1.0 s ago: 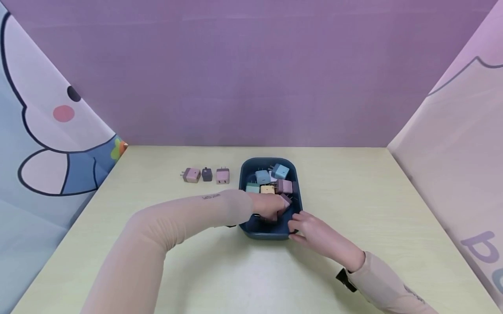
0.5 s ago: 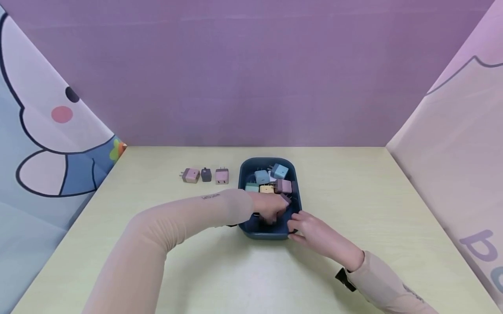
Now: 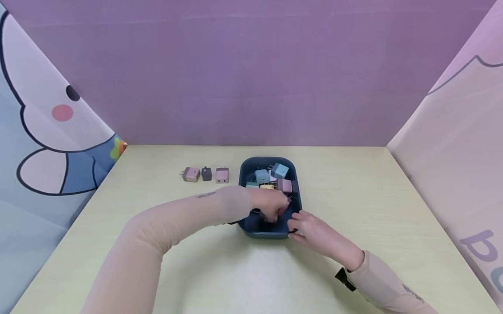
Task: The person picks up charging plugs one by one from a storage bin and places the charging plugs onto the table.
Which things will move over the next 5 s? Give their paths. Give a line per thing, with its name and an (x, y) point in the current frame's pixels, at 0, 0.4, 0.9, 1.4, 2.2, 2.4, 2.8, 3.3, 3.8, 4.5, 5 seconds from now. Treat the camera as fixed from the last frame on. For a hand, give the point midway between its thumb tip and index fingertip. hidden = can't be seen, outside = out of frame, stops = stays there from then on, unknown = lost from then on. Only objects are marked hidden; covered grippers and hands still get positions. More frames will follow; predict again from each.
pink charging plug: (271, 218) (272, 214) (272, 210) (269, 205) (259, 196) (252, 190) (241, 183) (222, 175) (201, 165) (186, 162) (178, 163)
left hand: (275, 219) (275, 215) (275, 209) (273, 206) (258, 199) (252, 195) (238, 187) (219, 176) (202, 166) (185, 164) (178, 164)

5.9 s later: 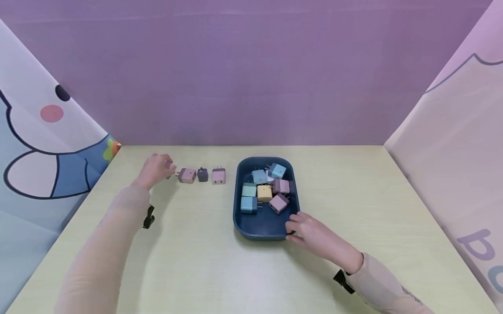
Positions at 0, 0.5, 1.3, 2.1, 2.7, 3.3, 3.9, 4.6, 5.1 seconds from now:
left hand: (170, 166) (170, 167) (168, 171) (169, 170) (169, 169) (169, 168) (181, 164) (204, 164) (220, 169)

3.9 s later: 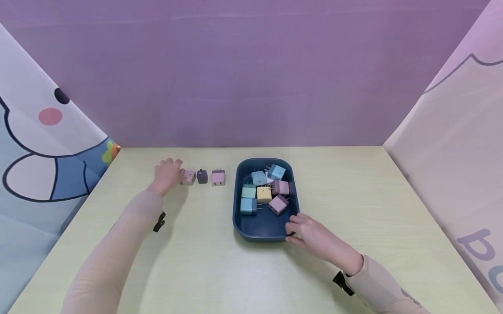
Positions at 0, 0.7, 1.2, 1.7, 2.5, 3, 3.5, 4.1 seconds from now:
left hand: (180, 166) (204, 166) (219, 171) (233, 179) (247, 197) (251, 205) (253, 208) (255, 215)

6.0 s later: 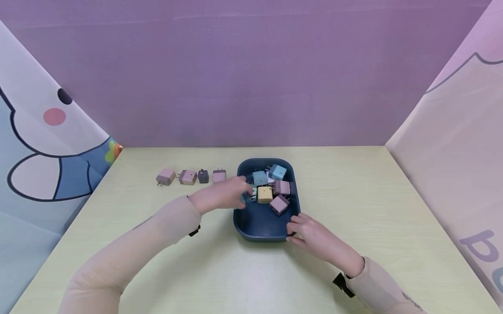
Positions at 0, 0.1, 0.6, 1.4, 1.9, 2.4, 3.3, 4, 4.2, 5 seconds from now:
blue charging plug: (246, 197) (244, 196) (235, 190) (222, 188) (220, 193) (221, 197) stops
left hand: (247, 202) (246, 201) (235, 193) (223, 190) (221, 194) (222, 197) stops

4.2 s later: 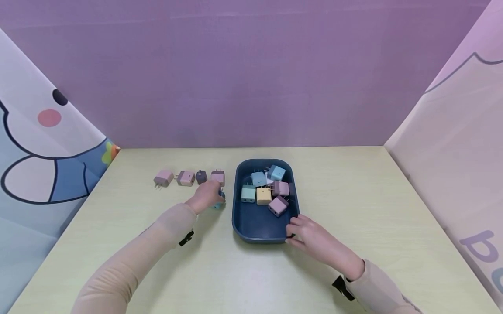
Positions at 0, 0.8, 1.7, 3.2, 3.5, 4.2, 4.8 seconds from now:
left hand: (221, 200) (222, 200) (226, 185) (251, 188) (254, 191) (254, 196) (251, 195)

